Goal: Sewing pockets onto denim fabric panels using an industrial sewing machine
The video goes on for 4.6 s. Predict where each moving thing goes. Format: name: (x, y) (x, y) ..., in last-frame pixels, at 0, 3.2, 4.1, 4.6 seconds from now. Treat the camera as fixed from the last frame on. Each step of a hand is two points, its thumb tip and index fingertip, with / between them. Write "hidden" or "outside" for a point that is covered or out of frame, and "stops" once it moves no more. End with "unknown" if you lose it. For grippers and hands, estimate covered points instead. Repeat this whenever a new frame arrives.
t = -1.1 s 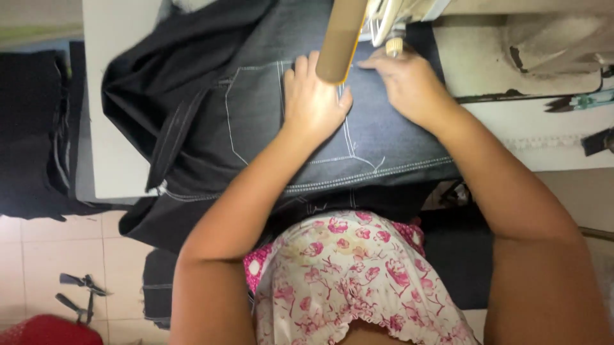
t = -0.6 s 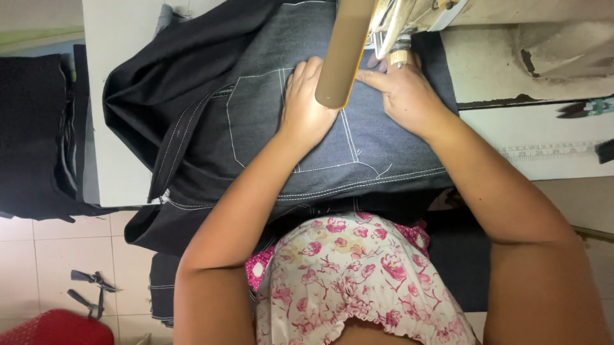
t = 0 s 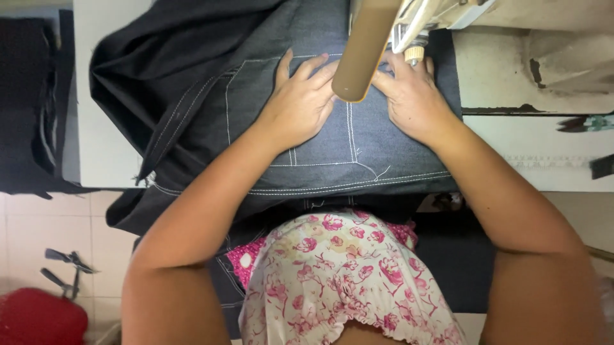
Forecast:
dark denim panel with white-stitched pockets: (288, 113) (406, 136) (409, 135) (405, 120)
left hand: (334, 96)/(351, 73) (373, 146)/(381, 106) (362, 172)/(368, 132) (349, 175)/(365, 151)
right hand: (395, 83)/(356, 65) (601, 124)/(599, 93) (492, 152)/(478, 126) (493, 134)/(470, 108)

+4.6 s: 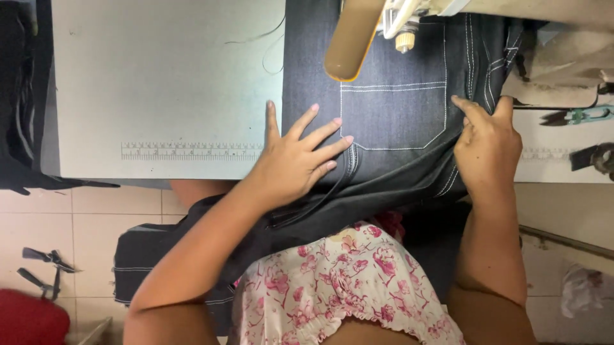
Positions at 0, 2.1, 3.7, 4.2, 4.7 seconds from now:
dark denim panel with white-stitched pockets: (390, 110) (384, 110) (371, 120) (371, 111) (378, 121)
left hand: (335, 165)/(351, 140) (292, 171)/(262, 142) (345, 90)/(355, 59) (165, 156)/(144, 144) (267, 132)/(257, 127)
right hand: (476, 125)/(454, 99) (541, 44)/(515, 24) unknown

